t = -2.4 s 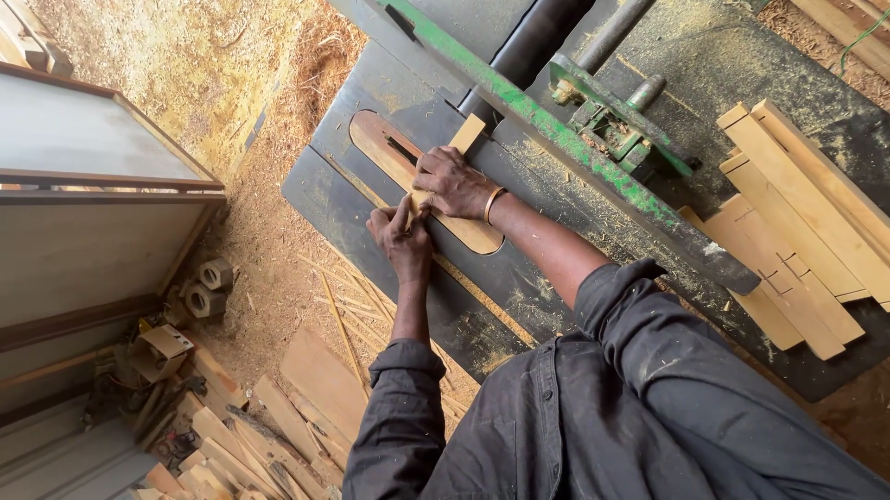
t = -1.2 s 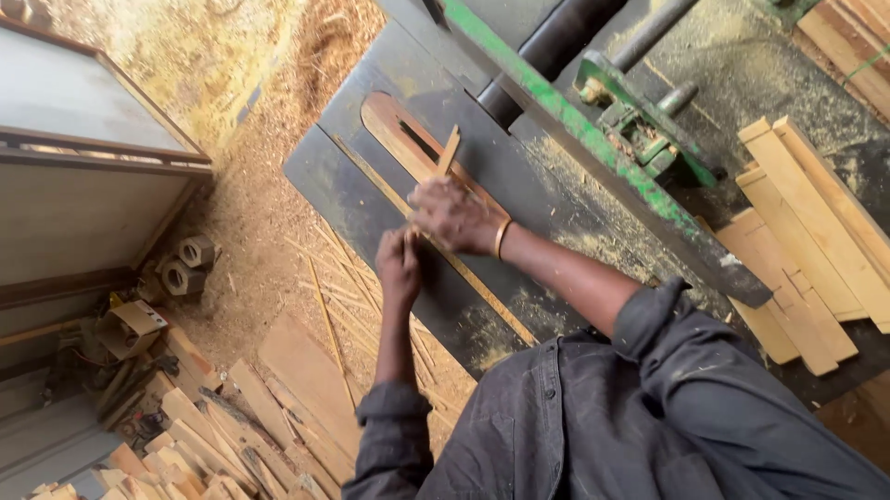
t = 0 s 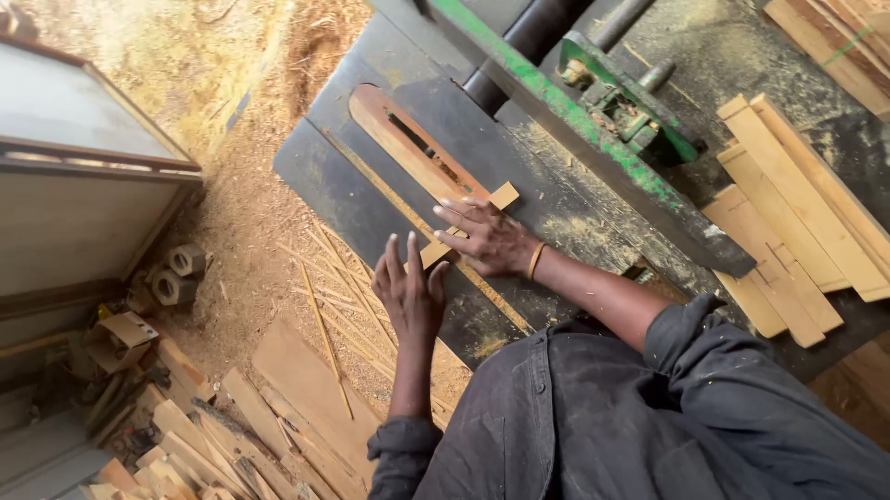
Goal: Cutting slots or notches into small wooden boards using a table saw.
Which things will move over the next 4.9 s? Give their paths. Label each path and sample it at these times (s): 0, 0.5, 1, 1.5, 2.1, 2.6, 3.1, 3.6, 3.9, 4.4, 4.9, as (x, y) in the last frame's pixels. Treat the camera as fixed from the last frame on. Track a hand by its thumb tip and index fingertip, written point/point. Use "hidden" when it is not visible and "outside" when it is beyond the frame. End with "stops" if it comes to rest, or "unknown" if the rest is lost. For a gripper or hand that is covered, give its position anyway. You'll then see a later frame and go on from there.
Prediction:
short notched wooden slat: (459, 231) (458, 174) (447, 146) (442, 136) (437, 131) (437, 129) (432, 126) (428, 123) (427, 116) (501, 259) (815, 350)
left hand: (438, 258)/(415, 237) (437, 213)/(421, 196) (426, 190)/(411, 170) (418, 183)/(410, 162) (415, 178)/(405, 159) (415, 174)/(403, 157) (411, 169)/(400, 152) (407, 168)/(397, 151) (401, 168)/(393, 148) (438, 266)/(451, 268) (706, 256)/(729, 234)
right hand: (457, 245)/(437, 228) (447, 204)/(435, 184) (430, 183)/(426, 156) (429, 171)/(423, 146) (424, 166)/(417, 144) (423, 164)/(416, 142) (418, 158)/(412, 139) (414, 156)/(409, 138) (412, 153)/(407, 134) (484, 271)/(463, 255) (798, 357)/(790, 359)

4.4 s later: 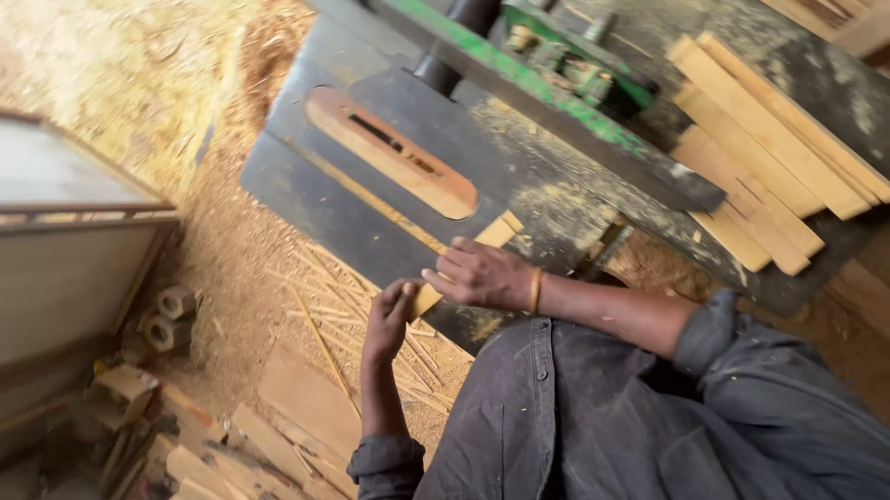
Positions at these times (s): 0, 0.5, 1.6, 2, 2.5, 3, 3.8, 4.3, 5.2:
short notched wooden slat: (464, 264) (784, 290) hidden hidden hidden hidden hidden hidden hidden
long pale wooden slat: (768, 128) (768, 128) outside (392, 258) (404, 241) (384, 186) (371, 169) (368, 166) (356, 158)
left hand: (408, 282)/(421, 281) (642, 224)/(657, 199) (824, 290)/(882, 278) (418, 248)/(401, 245) (399, 268)/(378, 257) (376, 217)/(360, 205) (365, 199)/(346, 188) (359, 197)/(342, 186) (347, 190)/(332, 180)
right hand: (447, 279)/(424, 268) (768, 299)/(763, 303) (725, 310)/(733, 306) (635, 329)/(624, 313) (410, 271)/(388, 248) (385, 200)/(369, 187) (369, 187)/(355, 174) (364, 185)/(351, 169) (350, 181)/(338, 165)

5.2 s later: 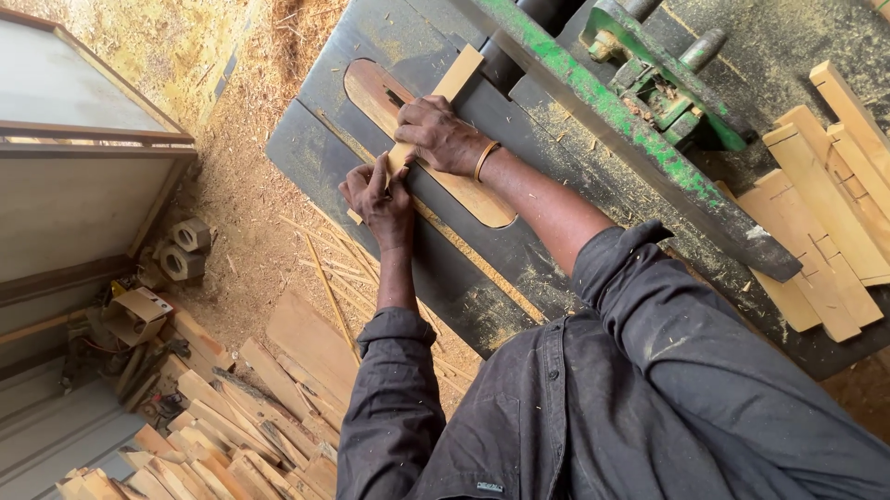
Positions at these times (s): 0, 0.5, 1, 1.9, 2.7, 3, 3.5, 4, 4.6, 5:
long pale wooden slat: (414, 135) (473, 228) (480, 200) (443, 154) (434, 137) (423, 124) (456, 211) (558, 273) (735, 382) hidden
short pale wooden slat: (829, 206) (829, 206) (829, 206) (829, 206) (829, 206) (829, 206) (829, 206) (829, 206) (829, 206) (830, 179)
left hand: (400, 168)/(385, 154) (457, 273)/(417, 230) (435, 255)/(429, 233) (402, 211)/(397, 193) (391, 198)/(386, 180) (386, 192)/(378, 173) (407, 268)/(415, 255) (472, 289)/(481, 283) (889, 274)/outside (831, 195)/(861, 193)
right hand: (405, 159)/(395, 140) (439, 247)/(432, 217) (458, 237)/(449, 217) (430, 187)/(430, 166) (415, 178)/(417, 150) (409, 166)/(408, 142) (439, 242)/(446, 239) (544, 299)/(556, 299) (723, 380)/(728, 392) (693, 382)/(696, 385)

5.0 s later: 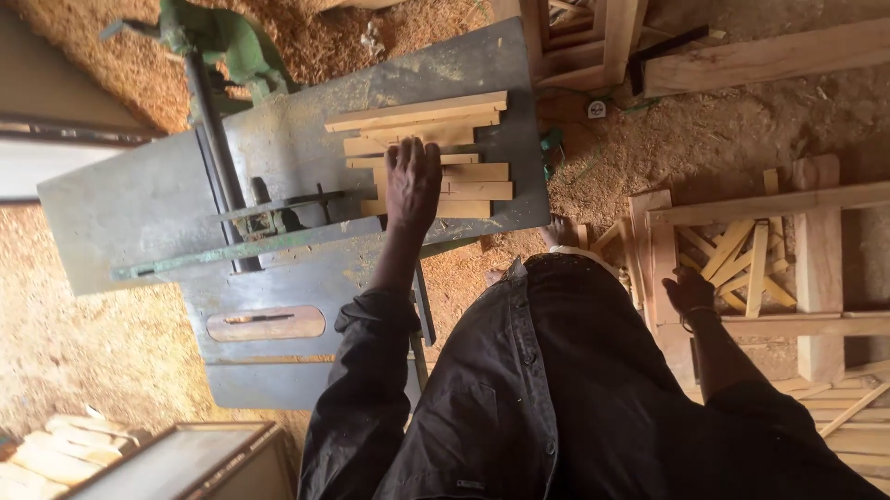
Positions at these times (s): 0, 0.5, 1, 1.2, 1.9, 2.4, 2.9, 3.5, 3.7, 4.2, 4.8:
short pale wooden slat: (413, 160) (354, 319) (305, 401) (308, 405) (260, 348) stops
left hand: (423, 164)/(425, 152) (362, 337)/(353, 323) (319, 399)/(291, 404) (318, 435)/(294, 433) (277, 382)/(256, 380) (271, 379)/(251, 379) (271, 377)/(254, 379) (270, 380)/(253, 382) (269, 381)/(253, 382) (268, 380)/(252, 382) (275, 385)/(260, 385)
right hand: (660, 278)/(674, 276) (699, 195)/(698, 189) (342, 386)/(336, 392) (323, 414)/(302, 417) (268, 373)/(246, 366) (267, 367)/(248, 363) (263, 368)/(245, 364) (262, 369)/(245, 366) (263, 369)/(244, 366) (261, 370)/(244, 368) (265, 368)/(257, 367)

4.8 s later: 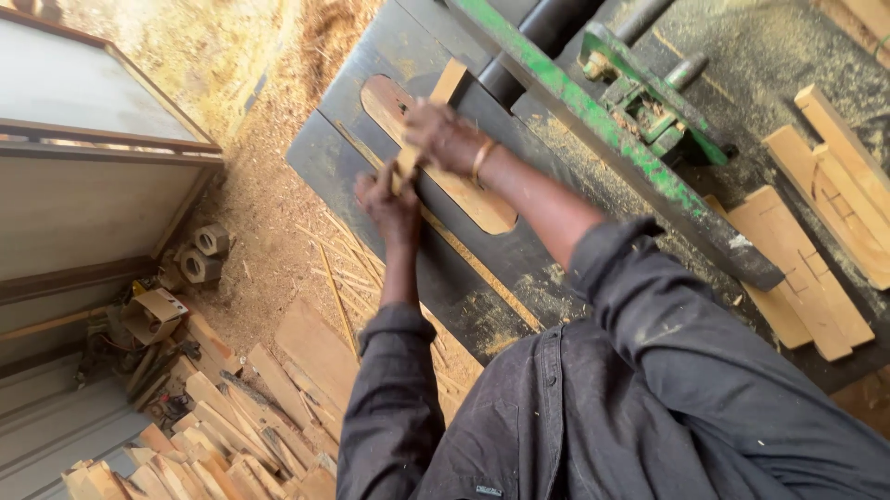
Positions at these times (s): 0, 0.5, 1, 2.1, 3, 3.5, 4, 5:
short pale wooden slat: (427, 122) (424, 197) (474, 256) (460, 139) (444, 124) (428, 110) (447, 173) hidden
left hand: (405, 176)/(393, 162) (410, 240)/(385, 209) (495, 299)/(461, 277) (432, 184)/(424, 171) (418, 169)/(408, 159) (404, 157)/(392, 148) (411, 214)/(414, 224) outside
right hand: (416, 153)/(411, 144) (460, 216)/(438, 203) (478, 261)/(468, 245) (443, 179)/(427, 159) (423, 167)/(413, 149) (408, 152)/(396, 139) (434, 213)/(436, 210) (713, 379)/(728, 387)

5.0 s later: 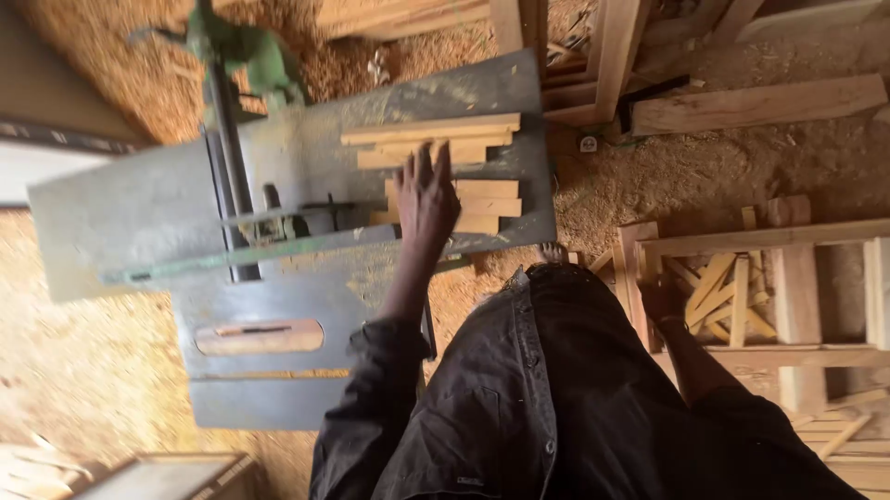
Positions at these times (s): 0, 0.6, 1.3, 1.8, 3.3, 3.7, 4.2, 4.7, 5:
long narrow wooden slat: (431, 131) (435, 155) (321, 413) (318, 390) (279, 361) (276, 359) (273, 358) (267, 362) (314, 394)
left hand: (448, 170)/(446, 142) (434, 165)/(447, 140) (326, 408)/(303, 404) (327, 427)/(309, 425) (291, 395)/(270, 397) (289, 397)/(268, 399) (288, 397)/(267, 398) (279, 401)/(259, 405) (352, 423)/(309, 431)
right hand: (636, 278)/(658, 270) (654, 277)/(661, 269) (356, 403)/(340, 396) (329, 417)/(305, 402) (287, 383)/(269, 374) (285, 383)/(268, 375) (283, 384)/(265, 375) (279, 382)/(263, 375) (328, 420)/(299, 413)

